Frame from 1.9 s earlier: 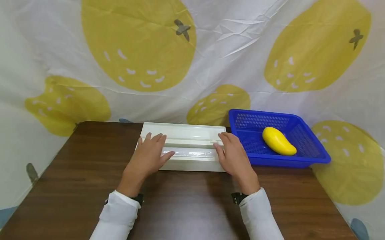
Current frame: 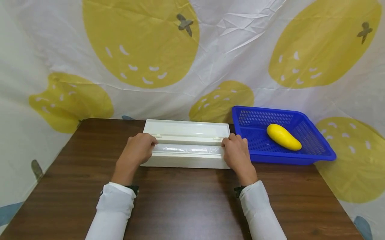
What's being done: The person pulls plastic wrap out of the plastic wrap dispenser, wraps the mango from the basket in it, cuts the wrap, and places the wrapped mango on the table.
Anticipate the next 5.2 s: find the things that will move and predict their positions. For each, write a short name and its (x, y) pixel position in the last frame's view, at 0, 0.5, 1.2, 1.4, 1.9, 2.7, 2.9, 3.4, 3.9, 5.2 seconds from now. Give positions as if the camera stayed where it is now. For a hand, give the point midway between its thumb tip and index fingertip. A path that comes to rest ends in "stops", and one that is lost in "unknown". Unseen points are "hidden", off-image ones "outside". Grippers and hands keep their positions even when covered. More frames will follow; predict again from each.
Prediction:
clear plastic wrap: (189, 149) (190, 147) (189, 144) (189, 143) (190, 141) (191, 138) stops
left hand: (156, 142) (155, 137) (153, 133) (153, 131) (151, 128) (148, 125) (147, 124) (144, 121) (140, 119) (124, 120)
right hand: (219, 145) (223, 143) (225, 139) (226, 137) (229, 134) (235, 131) (238, 130) (242, 129) (246, 128) (262, 130)

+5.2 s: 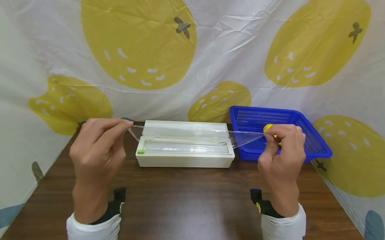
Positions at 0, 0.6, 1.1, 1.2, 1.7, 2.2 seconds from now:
clear plastic wrap: (194, 137) (194, 140) (191, 165) (190, 190) (185, 203) (188, 203)
left hand: (125, 122) (115, 126) (131, 183) (137, 209) (148, 238) outside
right hand: (260, 129) (274, 132) (254, 184) (244, 212) outside outside

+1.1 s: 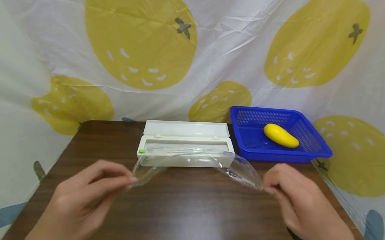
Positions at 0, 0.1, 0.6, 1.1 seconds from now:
clear plastic wrap: (192, 163) (192, 188) (186, 202) (188, 202)
left hand: (133, 181) (139, 207) (149, 237) (145, 239)
right hand: (254, 182) (245, 210) outside outside

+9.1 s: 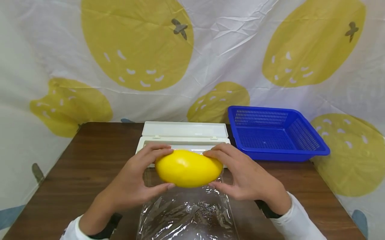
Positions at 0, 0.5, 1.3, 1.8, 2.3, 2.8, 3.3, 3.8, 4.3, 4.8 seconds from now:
yellow mango: (189, 169) (186, 178) (187, 187) stops
clear plastic wrap: (187, 209) (187, 209) (187, 209) (187, 209) (187, 209) (182, 210) (182, 210) (174, 205) stops
left hand: (172, 166) (172, 175) (177, 183) (179, 183) (183, 184) stops
right hand: (203, 166) (197, 175) (196, 182) (196, 183) (201, 185) (226, 228) (224, 224) (204, 170) (194, 166) (193, 169)

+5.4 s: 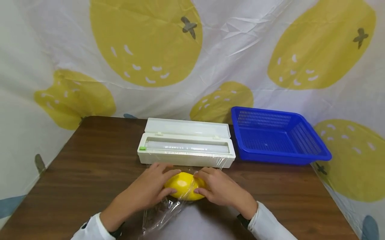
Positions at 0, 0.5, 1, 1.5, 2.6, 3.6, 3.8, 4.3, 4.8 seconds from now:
yellow mango: (186, 186) (184, 186) (185, 186) (184, 187) (185, 189) (188, 188) (188, 187) (189, 182) (187, 176)
clear plastic wrap: (173, 202) (171, 200) (179, 193) (184, 179) (190, 180) (189, 177) (189, 178) (189, 174) (188, 168)
left hand: (176, 179) (150, 223) (164, 194) (186, 159) (191, 169) (190, 171) (189, 180) (185, 179) (183, 173)

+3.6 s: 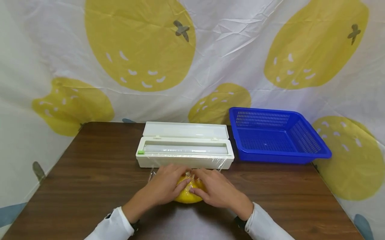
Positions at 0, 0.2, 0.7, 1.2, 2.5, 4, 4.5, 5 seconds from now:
yellow mango: (187, 190) (187, 190) (188, 184) (186, 178) (189, 172) (186, 171) stops
clear plastic wrap: (188, 179) (188, 180) (188, 176) (186, 170) (191, 167) (186, 165) stops
left hand: (189, 173) (188, 182) (184, 181) (182, 175) (183, 170) (181, 168) stops
right hand: (187, 178) (187, 178) (188, 176) (188, 178) (189, 168) stops

